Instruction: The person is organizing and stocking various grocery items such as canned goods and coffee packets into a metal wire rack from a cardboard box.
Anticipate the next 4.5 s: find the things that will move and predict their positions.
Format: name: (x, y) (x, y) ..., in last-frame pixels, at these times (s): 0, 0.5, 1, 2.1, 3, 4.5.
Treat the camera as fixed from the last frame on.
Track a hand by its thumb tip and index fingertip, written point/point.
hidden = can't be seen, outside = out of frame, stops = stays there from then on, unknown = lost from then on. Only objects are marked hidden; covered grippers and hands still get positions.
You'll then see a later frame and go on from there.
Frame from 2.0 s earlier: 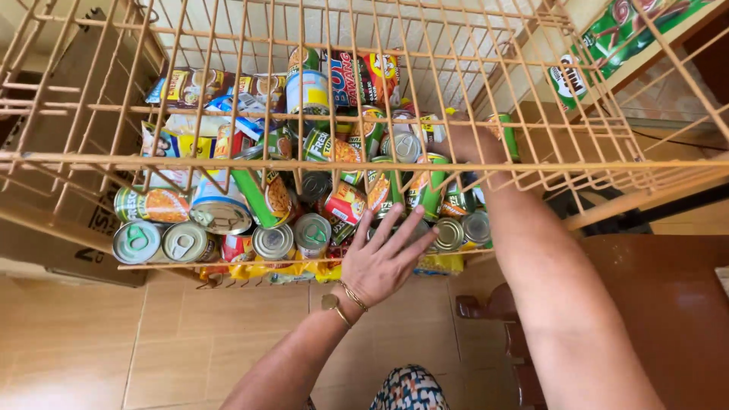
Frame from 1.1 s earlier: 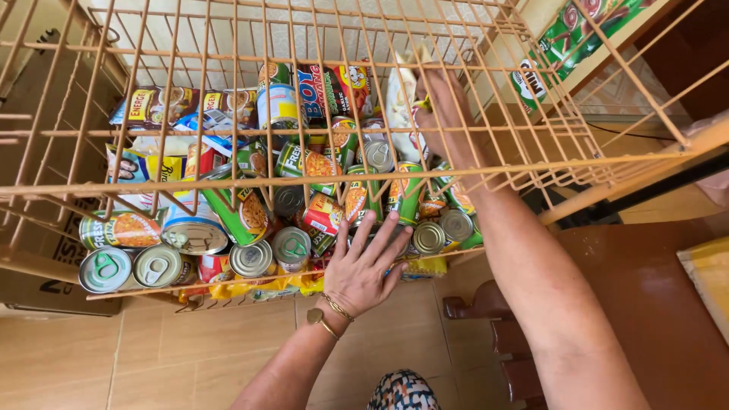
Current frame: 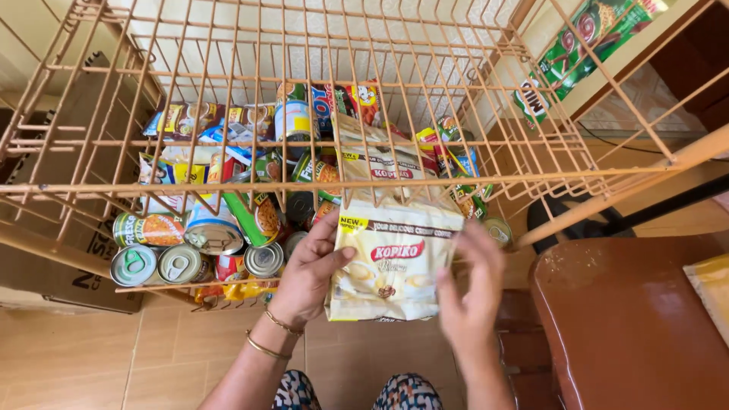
cream Kopiko coffee sachet strip: (393, 233) (470, 295) (557, 300) hidden hidden hidden
left hand: (354, 255)/(358, 215) (403, 361)/(399, 312) (462, 381)/(483, 331) (484, 326)/(494, 284) unknown
right hand: (432, 278)/(443, 247) (545, 344)/(564, 327) unknown

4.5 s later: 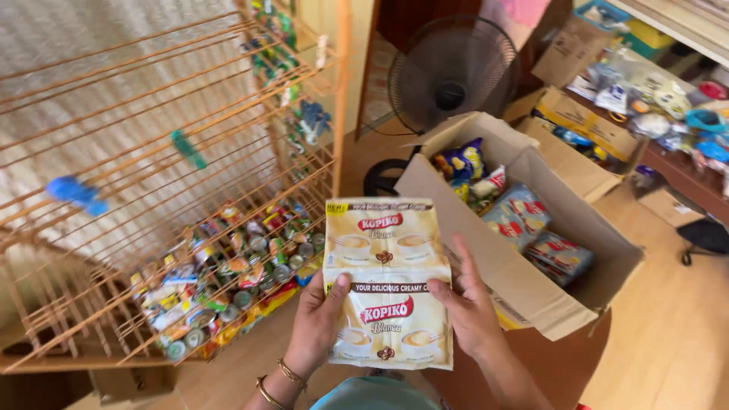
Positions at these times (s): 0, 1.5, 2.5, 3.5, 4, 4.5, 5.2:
cream Kopiko coffee sachet strip: (385, 285) (539, 212) (533, 212) (524, 188) (524, 188) (524, 188) hidden
left hand: (346, 278)/(356, 265) (527, 192)/(529, 179) (521, 214)/(532, 203) (485, 214)/(488, 201) (409, 278)/(408, 263) (323, 354)/(317, 342) (229, 319)/(212, 310)
right hand: (429, 286)/(454, 235) (565, 222)/(574, 224) (520, 221)/(539, 217) (500, 230)/(500, 224) (511, 223)/(510, 220) (503, 216)/(506, 215) (307, 275)/(303, 274)

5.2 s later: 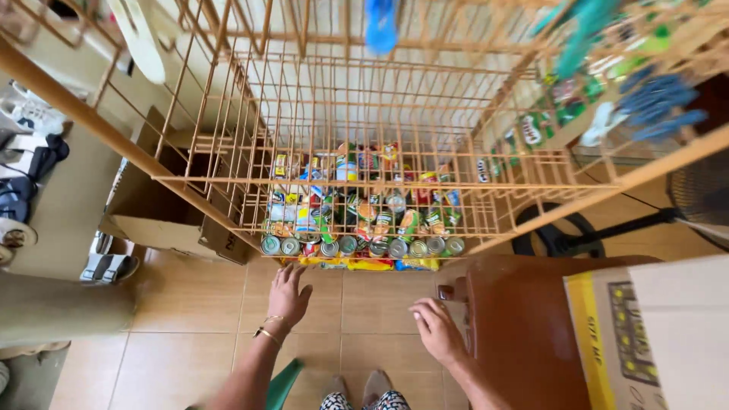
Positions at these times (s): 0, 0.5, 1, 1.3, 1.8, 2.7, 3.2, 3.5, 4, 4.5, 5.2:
brown Energen cereal sachet strip: (296, 166) (296, 166) (296, 166) (305, 172) (301, 160) (314, 161) (288, 205) (284, 249) (327, 270) (365, 264) outside
left hand: (309, 285)/(301, 264) (295, 238)/(288, 222) (303, 233)/(298, 218) (303, 235)/(295, 221) (305, 237)/(295, 221) (314, 175)/(303, 156) (292, 235)/(272, 219) (284, 281)/(263, 268) (285, 291)/(306, 263) (361, 282)/(356, 257) outside
right hand: (418, 314)/(414, 309) (350, 250)/(343, 238) (320, 190)/(317, 179) (328, 178)/(330, 176) (322, 172)/(325, 165) (334, 171)/(329, 160) (329, 202)/(324, 190) (318, 252)/(315, 223) (349, 259)/(353, 235) (392, 266)/(390, 240) outside

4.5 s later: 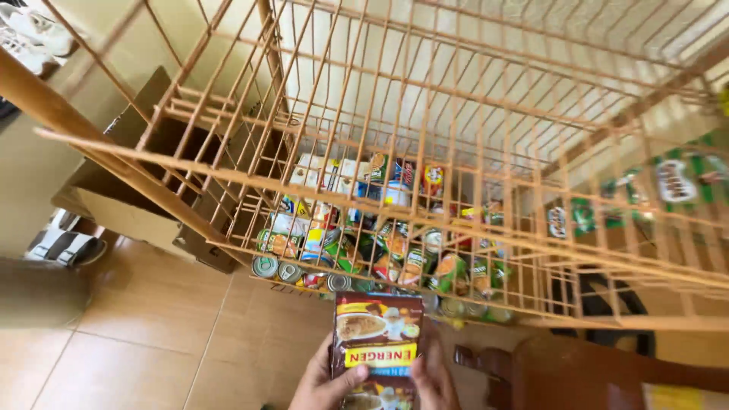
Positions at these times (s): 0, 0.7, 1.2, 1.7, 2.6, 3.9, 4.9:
brown Energen cereal sachet strip: (377, 347) hidden hidden hidden hidden outside outside

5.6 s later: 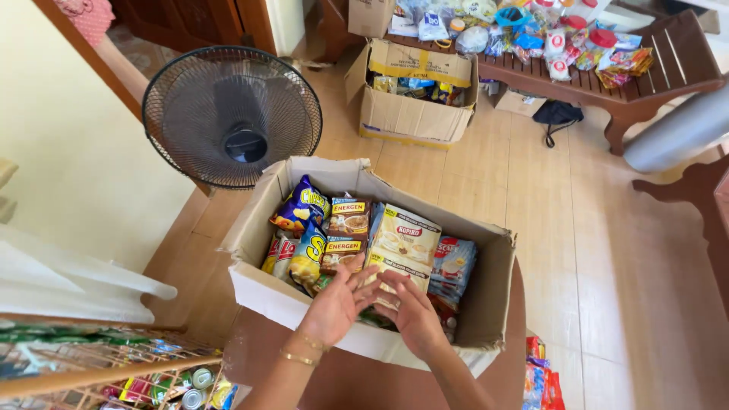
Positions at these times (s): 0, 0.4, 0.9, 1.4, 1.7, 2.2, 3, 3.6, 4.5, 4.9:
left hand: (341, 271)/(363, 258) (289, 359)/(336, 331) outside outside outside outside outside outside outside outside
right hand: (396, 291)/(385, 278) (412, 342)/(380, 332) outside outside outside outside outside outside outside outside

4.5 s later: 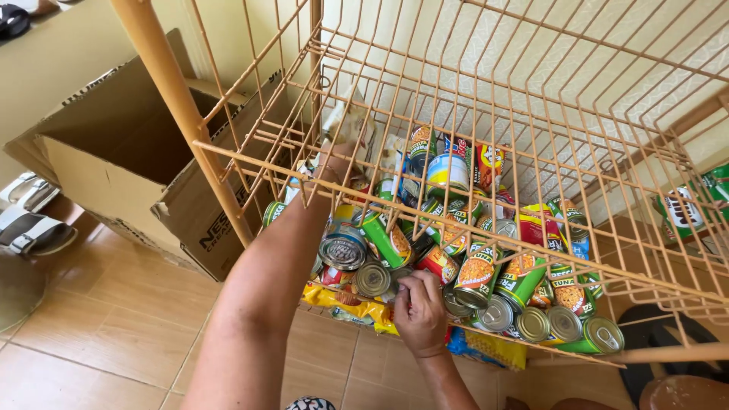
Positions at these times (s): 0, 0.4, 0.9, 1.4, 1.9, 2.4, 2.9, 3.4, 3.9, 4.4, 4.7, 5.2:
long cream Kopiko coffee sachet strip: (353, 131) (364, 110) (312, 181) (301, 251) (361, 285) (380, 316) (346, 291) (340, 270) (315, 249) (287, 318) (270, 342) (324, 329)
left hand: (351, 120)/(340, 116) (333, 111)/(341, 109) (298, 215)/(305, 204) (312, 326)/(316, 276) (356, 336)/(358, 312) (354, 335)/(361, 312) (301, 141)/(348, 151) (340, 139)/(355, 145) (253, 149)/(272, 148) (212, 325)/(253, 265) (154, 395)/(210, 307) outside/(269, 340)
right hand: (404, 289)/(403, 281) (400, 283)/(399, 276) (402, 282)/(399, 277) (366, 256)/(339, 240) (418, 294)/(394, 274) outside/(414, 342) outside (364, 398)/(371, 383) (358, 369)/(345, 347) (379, 329)/(369, 319) (376, 363)/(381, 355) (441, 377)/(418, 343)

